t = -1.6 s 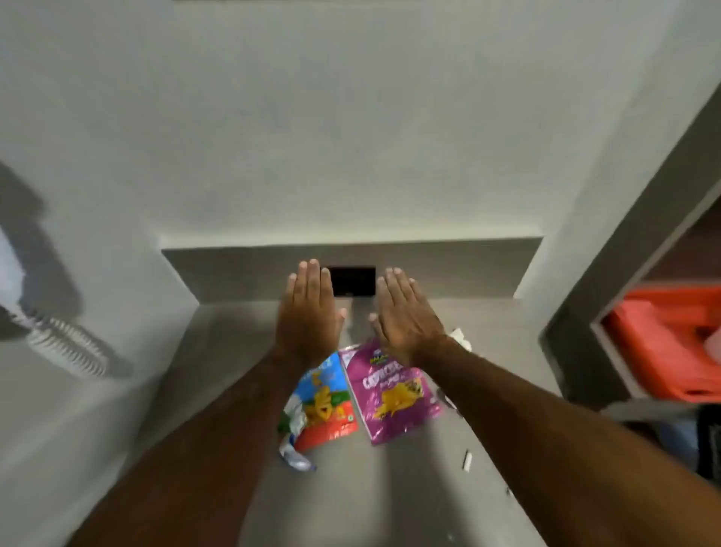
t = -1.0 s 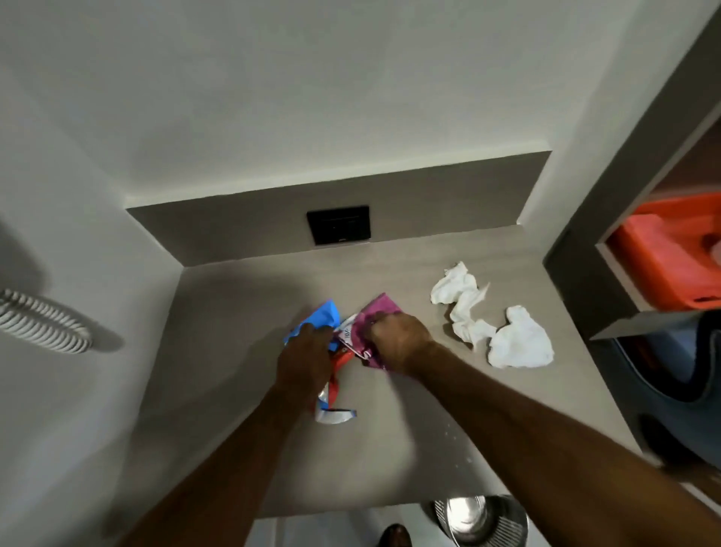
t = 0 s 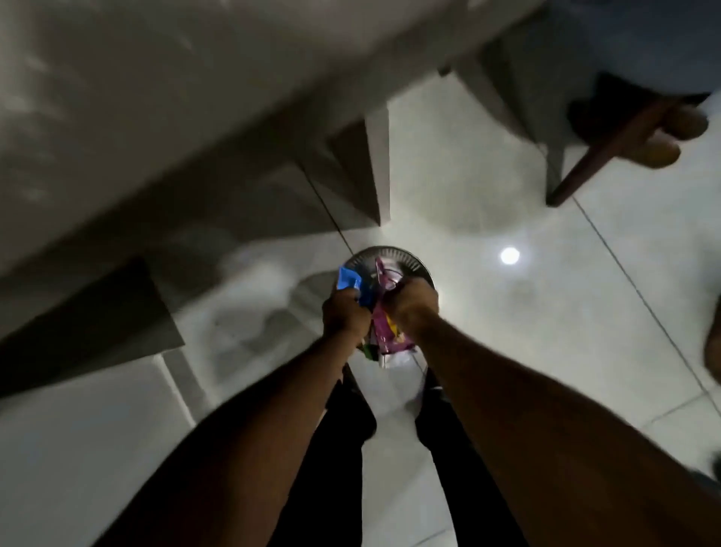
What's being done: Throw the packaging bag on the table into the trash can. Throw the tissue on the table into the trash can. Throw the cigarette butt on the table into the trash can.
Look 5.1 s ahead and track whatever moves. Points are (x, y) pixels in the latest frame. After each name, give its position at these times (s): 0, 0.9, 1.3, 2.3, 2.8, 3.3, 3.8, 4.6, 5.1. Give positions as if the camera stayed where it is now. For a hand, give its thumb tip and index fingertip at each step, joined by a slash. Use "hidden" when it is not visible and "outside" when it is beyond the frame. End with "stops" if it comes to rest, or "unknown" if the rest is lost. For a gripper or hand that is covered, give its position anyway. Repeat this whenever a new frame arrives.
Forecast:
blue and red snack bag: (354, 295) (379, 300) (390, 301) stops
twisted white tissue: hidden hidden hidden outside outside (375, 306) (381, 289) stops
crumpled white tissue: outside outside outside outside hidden (428, 312) hidden hidden hidden
left hand: (364, 308)/(363, 296) (403, 315)/(393, 297) (393, 276)/(393, 272) outside unknown
right hand: (380, 295)/(386, 298) (419, 315)/(416, 318) (429, 294)/(424, 297) outside unknown

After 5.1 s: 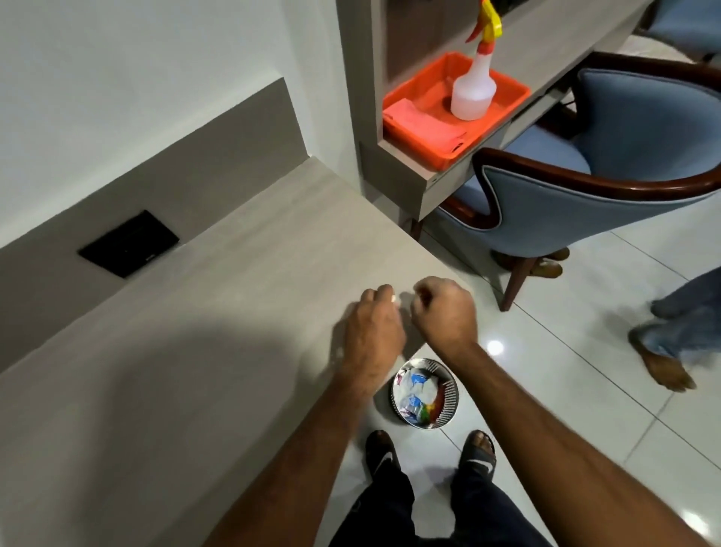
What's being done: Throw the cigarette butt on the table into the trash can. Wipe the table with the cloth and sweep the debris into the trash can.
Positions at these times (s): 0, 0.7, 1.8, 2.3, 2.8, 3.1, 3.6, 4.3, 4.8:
coral pink cloth: (425, 124) (425, 124) (425, 124) (420, 110) (414, 93) (489, 260) (484, 389) (490, 392) (520, 327)
perforated metal trash can: (425, 394) (425, 394) (425, 394) (425, 394) (425, 394) (425, 394) (432, 388) (435, 394) (450, 396)
left hand: (396, 304)/(394, 294) (431, 402)/(432, 400) (383, 193)/(344, 177) (370, 193)/(337, 172) (362, 193)/(332, 176) (442, 199)/(417, 171) (440, 414)/(418, 404) (426, 423)/(426, 429) (433, 416)/(451, 424)
right hand: (419, 296)/(417, 293) (454, 401)/(452, 400) (463, 164)/(463, 153) unknown

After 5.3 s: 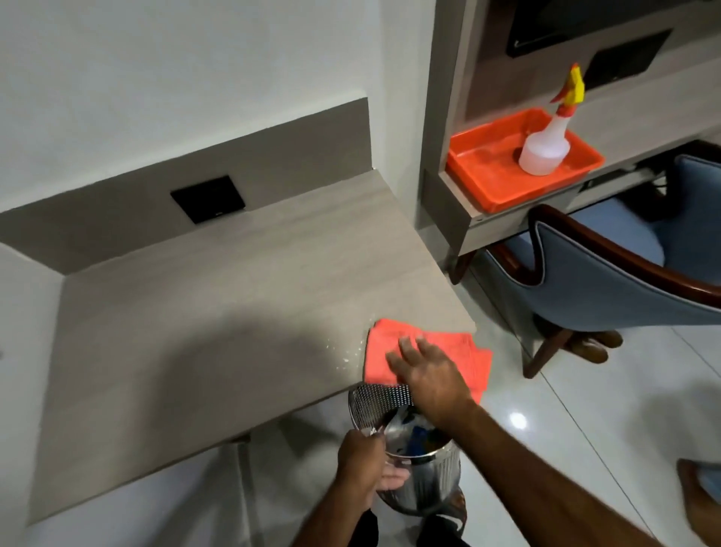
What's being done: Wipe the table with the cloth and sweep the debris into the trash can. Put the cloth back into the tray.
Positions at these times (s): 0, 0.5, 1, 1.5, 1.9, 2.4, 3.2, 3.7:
coral pink cloth: (428, 359) (400, 293) (363, 397) (445, 421) (451, 440) (441, 438) (533, 266) (540, 143)
perforated metal trash can: (406, 442) (382, 434) (356, 464) (397, 425) (424, 437) (433, 440) (442, 443) hidden
left hand: (381, 438)/(391, 447) (351, 450)/(355, 449) (331, 450)/(339, 456) (371, 448)/(376, 451) (402, 461)/(407, 462) (415, 439)/(414, 459) (534, 233)/(526, 228) (520, 123)/(515, 119)
right hand: (410, 383)/(394, 350) (402, 297)/(402, 284) (369, 440)/(348, 425) (448, 428)/(435, 413) (446, 452)/(445, 436) (439, 448)/(445, 426) (529, 296)/(530, 290) (539, 182)/(547, 173)

